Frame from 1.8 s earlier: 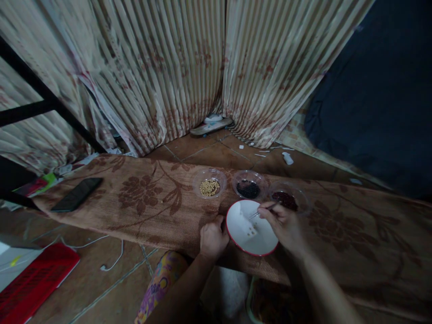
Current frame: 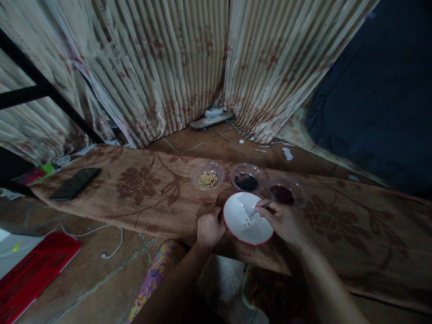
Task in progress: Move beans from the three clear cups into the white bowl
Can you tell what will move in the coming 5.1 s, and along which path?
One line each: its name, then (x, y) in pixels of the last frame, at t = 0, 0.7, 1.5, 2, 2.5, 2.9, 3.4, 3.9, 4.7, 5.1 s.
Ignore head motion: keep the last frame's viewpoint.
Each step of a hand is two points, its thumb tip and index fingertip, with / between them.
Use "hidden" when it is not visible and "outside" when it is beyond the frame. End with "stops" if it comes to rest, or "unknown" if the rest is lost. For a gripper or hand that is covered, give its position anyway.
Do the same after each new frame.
metal tweezers: (257, 211) (256, 210) (226, 166) (262, 204) (258, 212) (257, 211) (258, 212) (249, 178) (256, 212) (256, 212)
right hand: (256, 209)/(255, 210) (257, 208)/(256, 210) (228, 162)/(228, 164) (265, 200)/(264, 203) (259, 208)/(256, 211) (257, 208)/(255, 211) (257, 208)/(255, 212) (249, 174)/(248, 175) (255, 210)/(254, 212) (254, 211)/(253, 213)

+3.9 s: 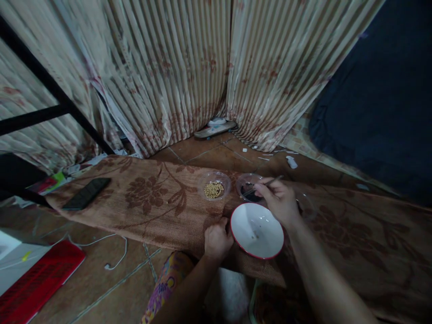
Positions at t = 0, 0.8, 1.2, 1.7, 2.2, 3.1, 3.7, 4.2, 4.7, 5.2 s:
metal tweezers: (257, 190) (265, 224) (265, 224) (262, 223) (263, 222) (262, 223) (263, 222) (231, 176) (266, 225) (266, 226)
right hand: (257, 186)/(255, 187) (264, 222)/(263, 224) (263, 223)/(261, 225) (262, 223)/(260, 224) (262, 222)/(260, 224) (262, 222)/(259, 224) (263, 221)/(262, 224) (233, 173)/(232, 175) (266, 221)/(265, 223) (266, 225)/(263, 227)

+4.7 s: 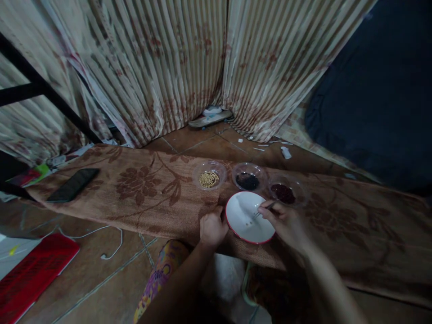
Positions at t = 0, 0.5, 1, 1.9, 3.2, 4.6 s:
metal tweezers: (260, 212) (260, 213) (259, 212) (230, 166) (256, 216) (254, 215)
right hand: (259, 208)/(259, 210) (259, 212)/(257, 214) (258, 211)/(257, 214) (231, 161)/(230, 165) (255, 213)/(254, 215) (253, 212)/(253, 216)

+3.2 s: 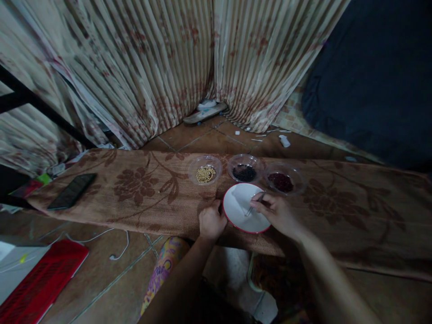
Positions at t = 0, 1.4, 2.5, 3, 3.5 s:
metal tweezers: (252, 207) (251, 206) (251, 207) (250, 206) (241, 170)
right hand: (251, 204)/(251, 206) (250, 204)/(250, 208) (250, 204)/(249, 207) (249, 204)/(249, 208) (241, 167)/(241, 169)

